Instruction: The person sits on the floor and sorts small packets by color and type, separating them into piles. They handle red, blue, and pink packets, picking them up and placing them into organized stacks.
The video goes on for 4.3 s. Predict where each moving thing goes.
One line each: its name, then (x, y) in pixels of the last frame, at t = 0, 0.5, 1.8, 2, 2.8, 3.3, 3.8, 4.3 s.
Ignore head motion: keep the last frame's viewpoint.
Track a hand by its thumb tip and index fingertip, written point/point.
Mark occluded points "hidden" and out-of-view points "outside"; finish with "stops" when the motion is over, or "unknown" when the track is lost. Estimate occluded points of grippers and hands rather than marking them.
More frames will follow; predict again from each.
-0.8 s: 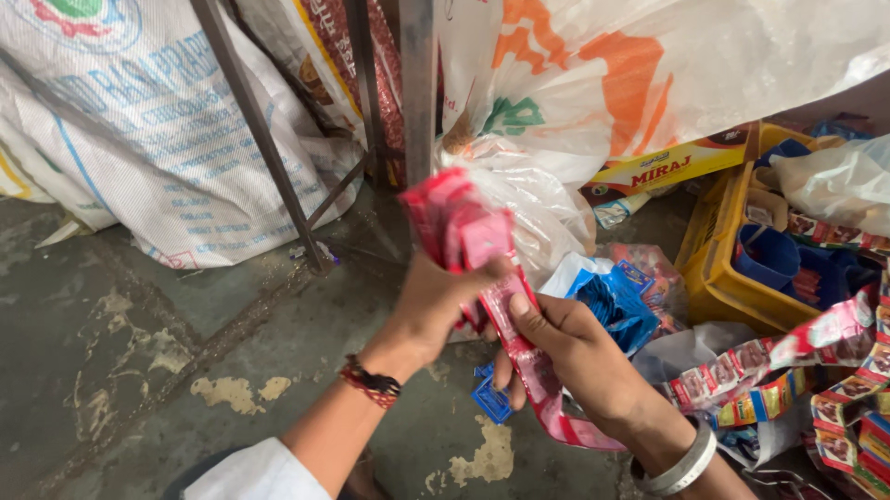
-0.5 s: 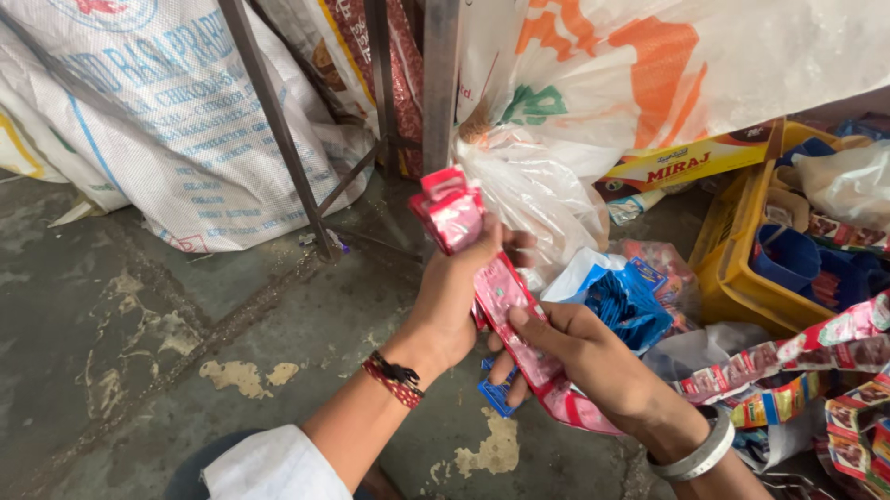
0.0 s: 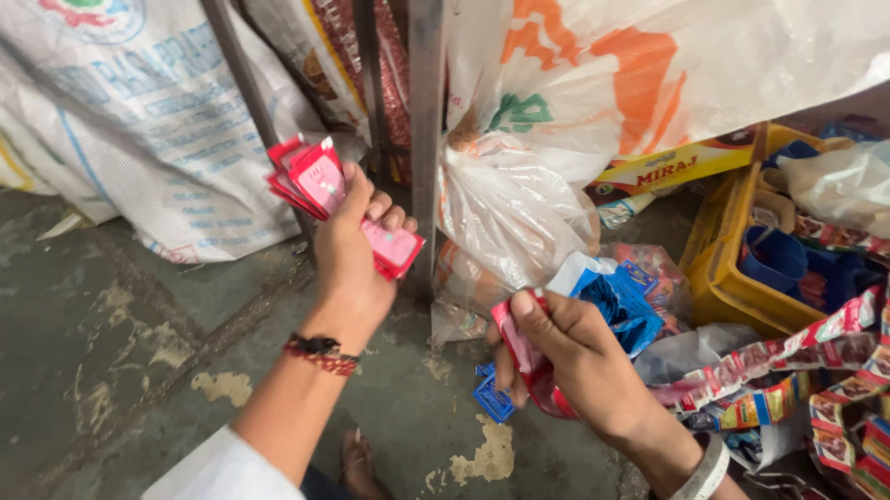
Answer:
stack of red-pink sachets: (341, 206) (433, 229) (334, 215) (343, 232) (331, 215) (326, 236) (304, 250) (413, 242)
long strip of red-pink sachets: (540, 375) (533, 306) (472, 367) (477, 361) (425, 334) (442, 354) (429, 358) (471, 366)
left hand: (361, 164)/(373, 190) (484, 220)/(483, 215) (353, 191)/(383, 227) (349, 187)/(381, 225) (379, 218)/(383, 208) (330, 195)/(360, 219) (296, 202)/(323, 229) (448, 253)/(446, 240)
right hand: (526, 297)/(504, 338) (540, 301)/(523, 337) (443, 310)/(440, 356) (461, 293)/(452, 335) (390, 256)/(387, 303) (407, 288)/(401, 330) (396, 268)/(394, 311) (442, 239)/(438, 258)

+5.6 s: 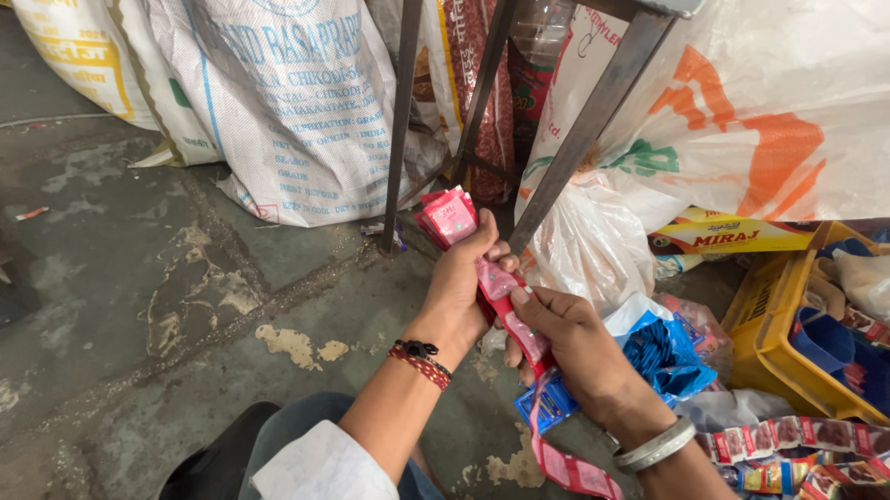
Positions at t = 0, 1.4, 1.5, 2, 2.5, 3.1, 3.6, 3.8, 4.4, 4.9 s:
stack of red-pink sachets: (459, 236) (483, 232) (476, 236) (420, 237) (515, 254) (505, 244) (468, 246) (453, 244) (445, 235) (432, 230)
long strip of red-pink sachets: (538, 372) (549, 368) (546, 368) (508, 407) (552, 378) (552, 388) (535, 386) (522, 385) (494, 378) (511, 384)
left hand: (490, 212)/(493, 230) (520, 235)/(525, 243) (509, 224)/(512, 246) (438, 199)/(442, 217) (559, 265)/(545, 239) (548, 254)/(550, 264) (496, 222)/(498, 236) (484, 217)/(486, 238) (476, 209)/(474, 227) (457, 209)/(462, 237)
right hand: (520, 290)/(509, 323) (546, 300)/(524, 332) (539, 303)/(522, 336) (543, 291)/(518, 329) (578, 290)/(539, 340) (552, 318)/(520, 340) (540, 302)/(514, 337) (530, 295)/(505, 331) (526, 301)/(509, 319) (575, 302)/(551, 320)

